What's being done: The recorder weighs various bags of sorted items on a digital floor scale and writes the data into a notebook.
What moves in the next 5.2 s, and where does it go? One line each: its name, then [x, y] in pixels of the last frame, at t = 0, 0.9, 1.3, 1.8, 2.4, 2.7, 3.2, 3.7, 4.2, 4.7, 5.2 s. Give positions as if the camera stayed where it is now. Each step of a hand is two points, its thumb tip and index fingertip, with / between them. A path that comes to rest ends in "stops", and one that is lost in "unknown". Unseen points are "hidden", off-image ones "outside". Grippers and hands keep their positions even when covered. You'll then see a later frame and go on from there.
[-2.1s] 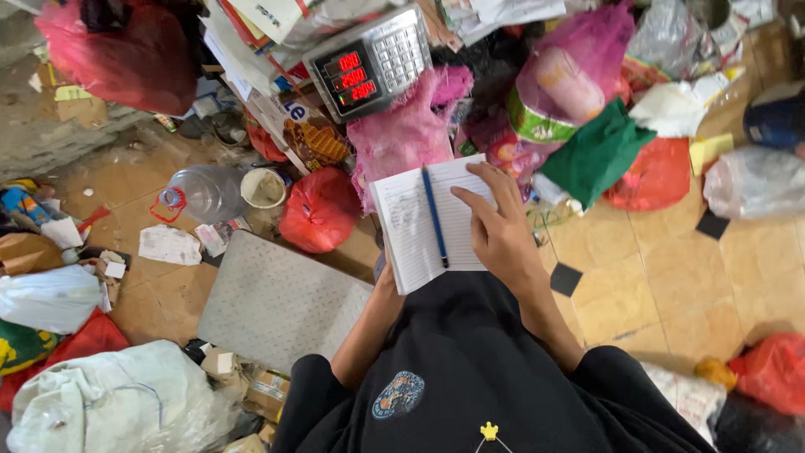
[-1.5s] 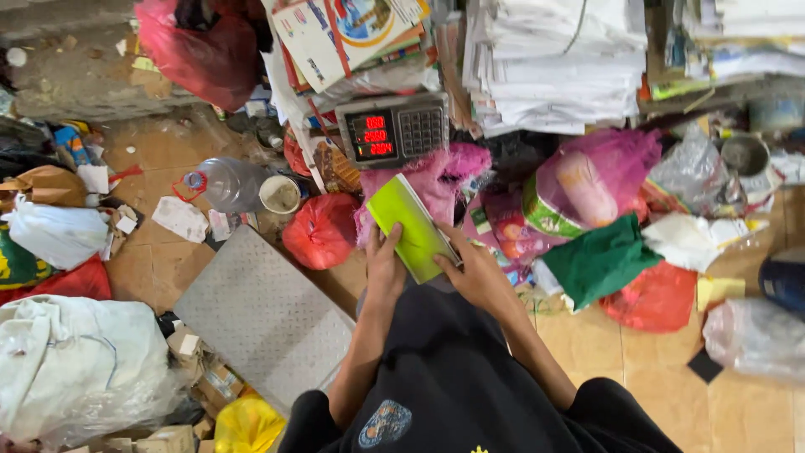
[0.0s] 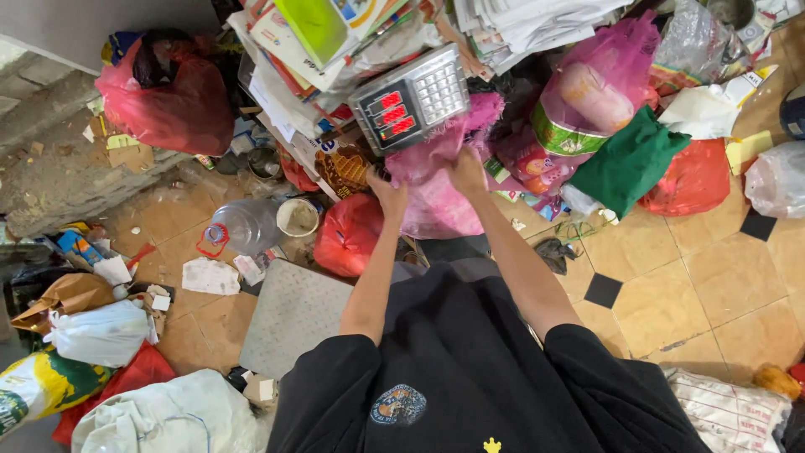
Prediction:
frayed pink woven sack: [438, 176] [484, 232] [469, 269] [411, 401] [372, 443] outside outside outside outside outside outside
silver platform trolley: [297, 321] [297, 321] [297, 321] [297, 321] [297, 321] [297, 321] [297, 321] [297, 321] [330, 434] outside outside
left hand: [400, 175]/[367, 163] [468, 274]/[449, 244] [436, 280]/[430, 277] [373, 385]/[367, 376] [375, 448]/[376, 444] [383, 444]/[371, 438] outside/[386, 449] [386, 449]/outside outside/[387, 449] outside outside
right hand: [437, 161]/[459, 149] [500, 258]/[502, 254] [498, 271]/[496, 262] [432, 387]/[424, 375] [421, 387]/[415, 384] [415, 388]/[413, 386] [413, 426]/[411, 414] [415, 406]/[413, 396] [426, 448]/[420, 429] outside outside

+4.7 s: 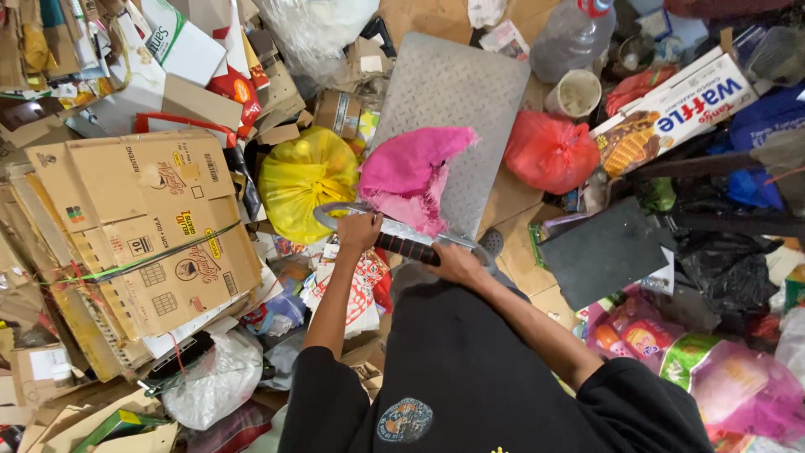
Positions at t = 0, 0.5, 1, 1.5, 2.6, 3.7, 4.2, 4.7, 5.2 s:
frayed pink woven sack: [409, 175] [421, 177] [461, 203] [497, 222] [481, 309] [507, 434] outside outside outside
silver platform trolley: [440, 141] [444, 139] [462, 154] [472, 163] [466, 213] [479, 293] [481, 334] [486, 382] [504, 417]
left hand: [382, 216]/[373, 225] [405, 227]/[395, 235] [434, 241]/[424, 246] [453, 259]/[437, 261] [470, 326]/[460, 327] [473, 431]/[460, 429] outside outside outside
right hand: [423, 269]/[435, 252] [450, 269]/[464, 258] [493, 285]/[498, 268] [519, 298]/[523, 280] [535, 369]/[544, 353] outside outside outside outside

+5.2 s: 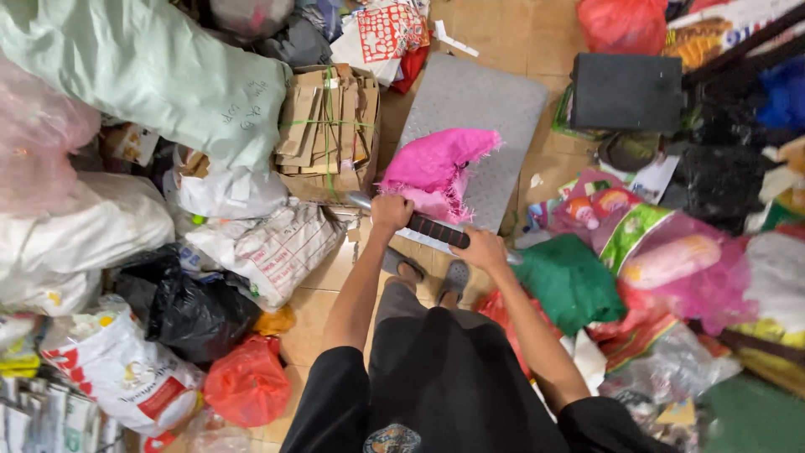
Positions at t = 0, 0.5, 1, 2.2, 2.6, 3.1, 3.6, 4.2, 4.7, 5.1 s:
frayed pink woven sack: [434, 170] [404, 213] [380, 265] [362, 367] [326, 390] [284, 428] outside outside outside outside
silver platform trolley: [465, 151] [421, 201] [396, 259] [375, 357] [335, 379] [303, 426] outside outside outside outside
left hand: [411, 201]/[398, 207] [406, 246]/[398, 251] [375, 291]/[366, 294] [364, 400]/[358, 389] [333, 433]/[331, 418] outside/[272, 431] outside outside outside outside
right hand: [449, 248]/[465, 236] [441, 301]/[454, 285] [406, 348]/[423, 331] outside/[409, 448] outside outside outside outside outside outside

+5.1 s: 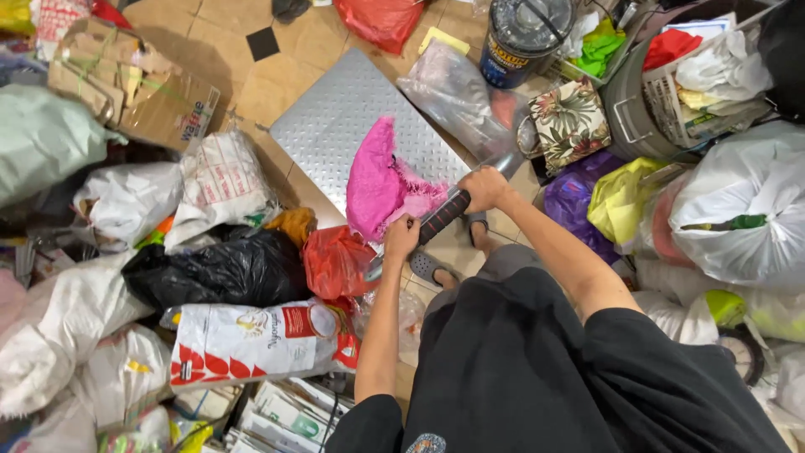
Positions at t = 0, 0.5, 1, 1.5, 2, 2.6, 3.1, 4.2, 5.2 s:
frayed pink woven sack: [384, 184] [400, 205] [433, 238] [480, 291] [500, 349] [537, 389] [563, 429] outside outside
silver platform trolley: [369, 148] [395, 176] [436, 212] [473, 268] [497, 329] [542, 363] [562, 399] outside outside
left hand: [417, 219]/[413, 220] [415, 244]/[409, 246] [445, 273]/[432, 280] [501, 315]/[486, 320] [534, 369]/[518, 369] [540, 410]/[522, 410] [572, 452]/[554, 450] outside outside
right hand: [465, 211]/[469, 195] [475, 236]/[476, 220] [508, 262]/[508, 246] [565, 309]/[568, 294] [597, 365]/[597, 353] [617, 420]/[618, 405] outside/[645, 442] outside outside

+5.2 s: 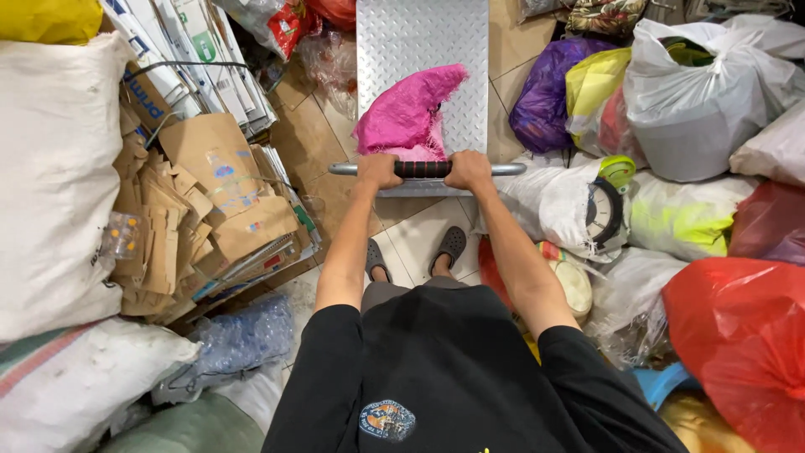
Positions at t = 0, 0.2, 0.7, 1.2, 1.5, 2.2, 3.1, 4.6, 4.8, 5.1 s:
frayed pink woven sack: [406, 117] [393, 125] [367, 156] [362, 193] [370, 234] [350, 302] [339, 379] [375, 432] [376, 429] [375, 406]
silver platform trolley: [421, 88] [416, 94] [412, 121] [405, 159] [406, 187] [400, 213] [392, 259] [407, 311] stops
left hand: [398, 181]/[395, 168] [394, 191]/[391, 178] [364, 219]/[360, 206] [344, 252]/[344, 239] [365, 291]/[362, 279] [357, 364]/[356, 351] [320, 417]/[319, 404] [352, 442]/[350, 437] [352, 442]/[350, 435] [362, 450]/[348, 434]
right hand: [453, 176]/[452, 169] [445, 183]/[445, 176] [414, 223]/[415, 217] [393, 269]/[397, 256] [413, 297]/[416, 289] [407, 374]/[407, 359] [365, 438]/[369, 424] outside/[420, 448] outside/[431, 438] [401, 439]/[409, 444]

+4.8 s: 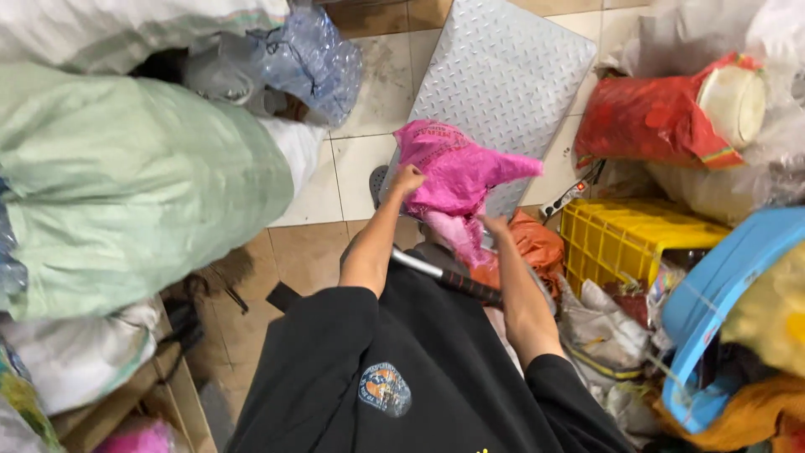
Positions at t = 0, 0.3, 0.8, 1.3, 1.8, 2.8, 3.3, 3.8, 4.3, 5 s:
frayed pink woven sack: [455, 176] [448, 166] [431, 131] [369, 137] [295, 205] [271, 373] [230, 399] [198, 383] [191, 312] [163, 324]
left hand: [428, 176]/[422, 174] [426, 197]/[414, 177] [421, 181]/[414, 152] [334, 161]/[294, 153] [283, 246]/[282, 245] [259, 409]/[267, 406] [221, 433]/[222, 427] [180, 410]/[178, 407] [174, 354]/[168, 353] [190, 347]/[184, 341]
right hand: [475, 213]/[505, 212] [453, 216]/[459, 224] [452, 174]/[448, 167] [400, 157]/[395, 163] [347, 210]/[339, 216] [275, 339]/[278, 336] [247, 374]/[256, 369] [216, 365]/[223, 361] [227, 282]/[236, 280] [239, 319]/[231, 314]

